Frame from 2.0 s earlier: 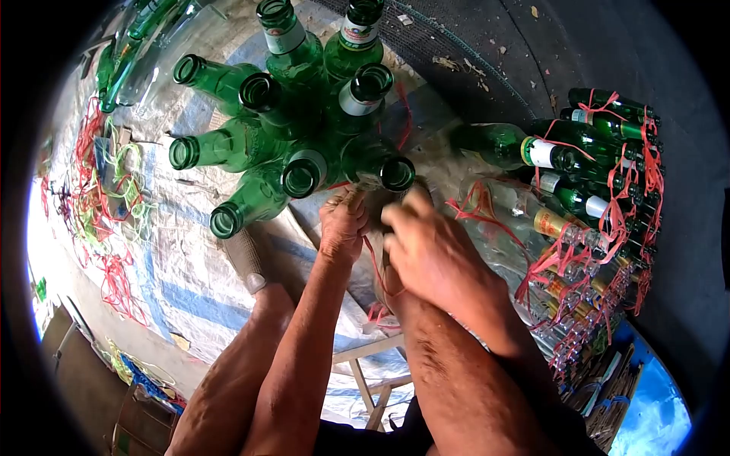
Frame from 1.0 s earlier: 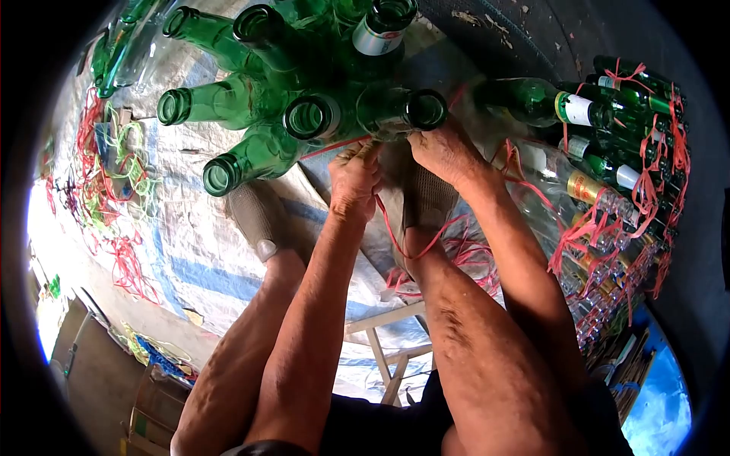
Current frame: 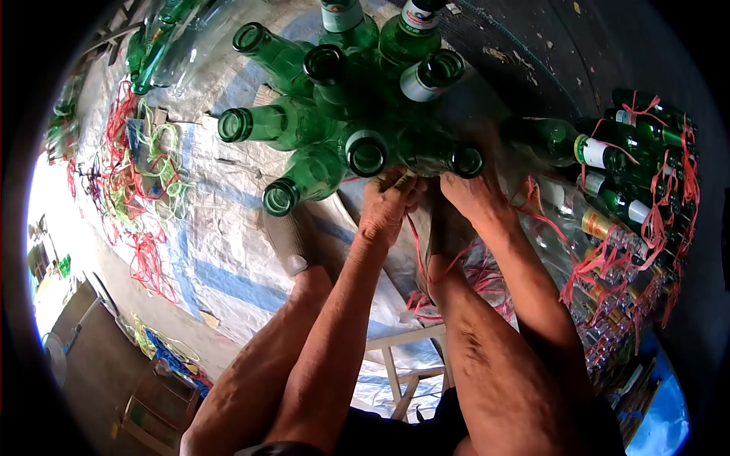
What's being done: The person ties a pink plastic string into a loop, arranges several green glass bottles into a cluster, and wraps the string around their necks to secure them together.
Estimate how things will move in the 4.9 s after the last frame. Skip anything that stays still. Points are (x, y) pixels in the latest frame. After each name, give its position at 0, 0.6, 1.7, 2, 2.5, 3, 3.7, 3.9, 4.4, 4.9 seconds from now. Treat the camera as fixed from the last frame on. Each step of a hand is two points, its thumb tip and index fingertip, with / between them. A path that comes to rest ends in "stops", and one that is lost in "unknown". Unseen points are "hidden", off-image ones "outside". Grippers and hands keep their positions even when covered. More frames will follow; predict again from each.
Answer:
pink plastic string: (412, 226) (411, 232) (416, 231) (417, 233) (414, 239) (410, 245) (399, 249) (404, 249) (431, 256) (433, 243)
left hand: (419, 170)/(417, 175) (412, 174)/(408, 181) (417, 172)/(406, 180) (420, 173)/(403, 182) (417, 175)/(416, 182) (410, 179)/(409, 191) (410, 180)/(414, 193) (411, 178)/(415, 190) (412, 181)/(416, 192) (406, 181)/(412, 191)
right hand: (448, 158)/(439, 139) (436, 151)/(435, 158) (437, 155)/(446, 163) (437, 152)/(444, 162) (428, 170)/(420, 171) (421, 175)/(426, 186) (417, 174)/(417, 178) (418, 175)/(418, 179) (420, 176)/(417, 183) (423, 179)/(420, 190)

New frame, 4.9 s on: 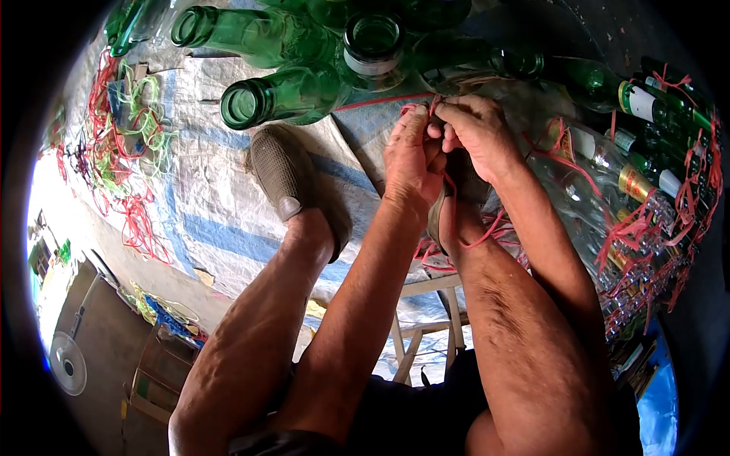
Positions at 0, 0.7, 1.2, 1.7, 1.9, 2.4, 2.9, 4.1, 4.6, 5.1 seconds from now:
pink plastic string: (449, 182) (450, 196) (439, 202) (434, 195) (436, 194) (436, 197) (438, 189) stops
left hand: (419, 108)/(426, 120) (436, 111)/(434, 107) (439, 113)/(437, 104) (440, 104)/(437, 104) (441, 104)/(440, 104) (437, 104)/(439, 103) (439, 102)/(440, 104) (439, 105)/(437, 111) stops
right hand: (439, 107)/(436, 119) (447, 108)/(442, 116) (448, 110)/(442, 117) (450, 108)/(444, 115) (451, 110)/(444, 113) (454, 109)/(453, 109) (456, 101)/(451, 98) (451, 96)/(443, 103) (452, 98)/(450, 110) (457, 99)/(458, 113)

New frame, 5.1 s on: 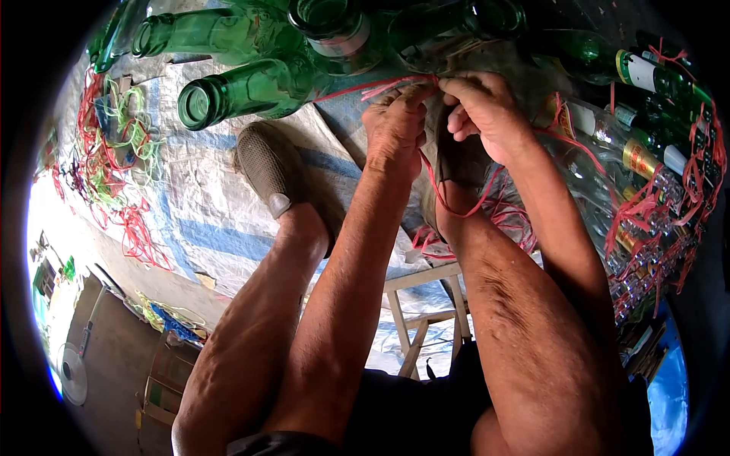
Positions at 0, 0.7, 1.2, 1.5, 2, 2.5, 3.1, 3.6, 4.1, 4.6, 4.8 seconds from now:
pink plastic string: (431, 174) (423, 175) (418, 175) (419, 176) (418, 175) (425, 184) (420, 187) (421, 183) (420, 179) (422, 187) (422, 187)
left hand: (431, 86)/(427, 96) (422, 87)/(425, 100) (420, 88)/(418, 100) (418, 90)/(420, 104) (418, 89)/(420, 98) (426, 99)/(433, 99) (422, 100)/(430, 99) (423, 97)/(428, 99) (419, 92)/(423, 95) (422, 98)/(429, 92) (425, 97)/(429, 92)
right hand: (443, 78)/(446, 93) (443, 68)/(443, 74) (452, 59)/(449, 58) (453, 51)/(450, 51) (450, 48)/(446, 48) (446, 81)/(446, 85) (440, 74)/(440, 84) (443, 70)/(442, 78) (448, 68)/(446, 65) (422, 87)/(444, 81) (439, 78)/(444, 79)

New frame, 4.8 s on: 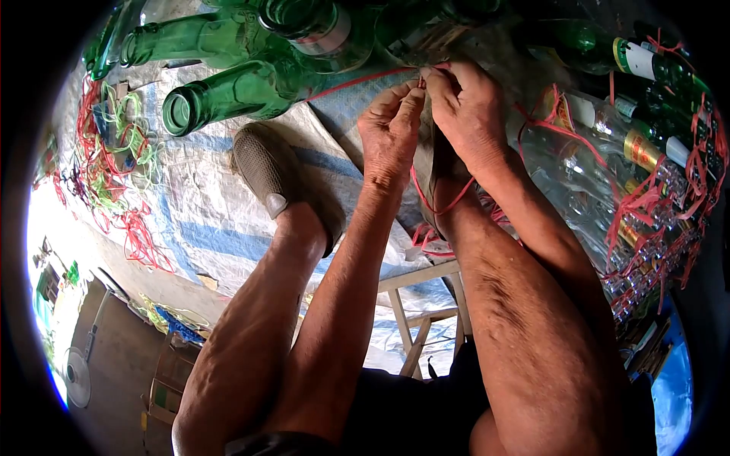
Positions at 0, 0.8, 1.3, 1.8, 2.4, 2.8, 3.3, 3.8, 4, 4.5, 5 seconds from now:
right hand: (431, 72)/(437, 73) (445, 83)/(446, 75) (436, 68)/(429, 72) (435, 58)/(437, 73) (438, 64)/(437, 70) (457, 62)/(442, 73) (442, 70)/(445, 87) (459, 67)/(454, 73) (463, 74)/(456, 77) (436, 79)/(438, 83) (424, 74)/(427, 84)

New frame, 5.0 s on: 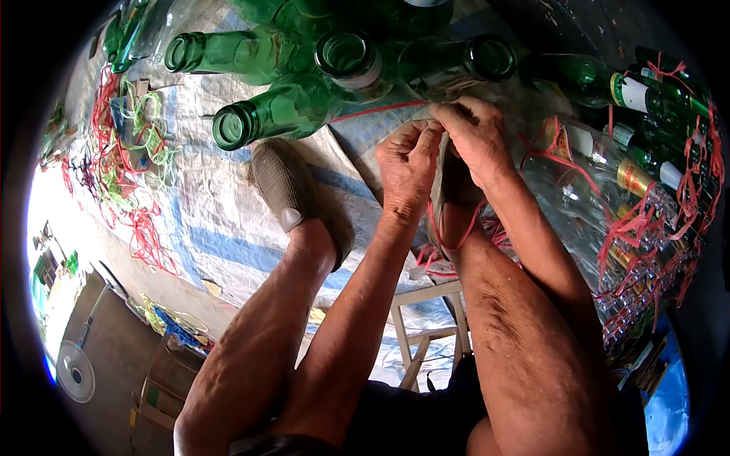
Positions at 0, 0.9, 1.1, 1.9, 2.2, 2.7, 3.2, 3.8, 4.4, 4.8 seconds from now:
pink plastic string: (431, 212) (443, 222) (445, 223) (452, 224) stops
green bottle with pale neck label: (355, 65) (355, 65) (355, 65) (355, 65) (355, 65) (355, 65) (357, 78) (352, 76) (367, 113) (370, 112)
left hand: (436, 122)/(441, 128) (439, 134)/(450, 141) (441, 135)/(451, 141) (426, 155)/(415, 138) (406, 140)/(370, 108) (410, 77)/(310, 34) (384, 74)/(348, 37) (387, 76)/(354, 47) (392, 115)/(360, 80) (384, 111)/(340, 80)
right hand: (438, 106)/(440, 115) (456, 121)/(461, 126) (462, 131)/(463, 135) (477, 217)/(472, 202) outside (597, 2)/(587, 2) (599, 17)/(588, 12) (586, 17)/(577, 12) (551, 20)/(540, 8) unknown

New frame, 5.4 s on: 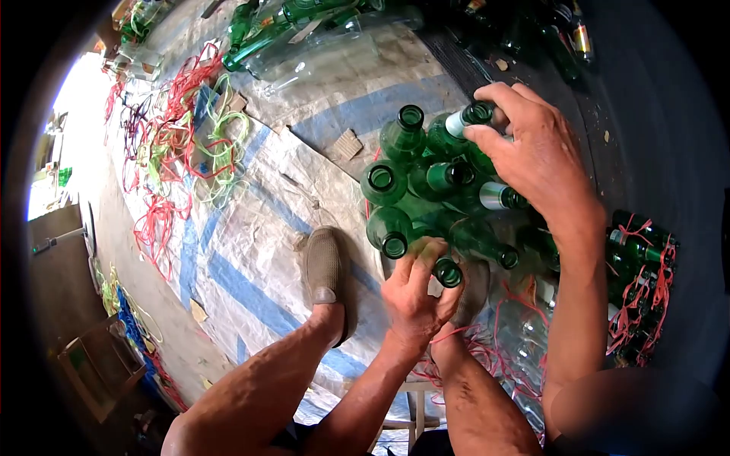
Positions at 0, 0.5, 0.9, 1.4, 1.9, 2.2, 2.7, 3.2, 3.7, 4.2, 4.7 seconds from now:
green bottle with yellow label: (540, 243) (540, 243) (540, 243) (540, 243) (540, 243) (540, 243) (540, 243) (564, 255) (609, 294) (493, 270) (465, 247)
right hand: (479, 127)/(486, 99) (464, 123)/(471, 106) (485, 126)/(493, 95) (465, 174)/(466, 148) (465, 175)/(463, 152) (471, 180)/(470, 153) (588, 263)/(601, 243) (590, 268)/(599, 266) (688, 383)/(705, 361) (623, 321)/(636, 296) (548, 259)/(558, 248)

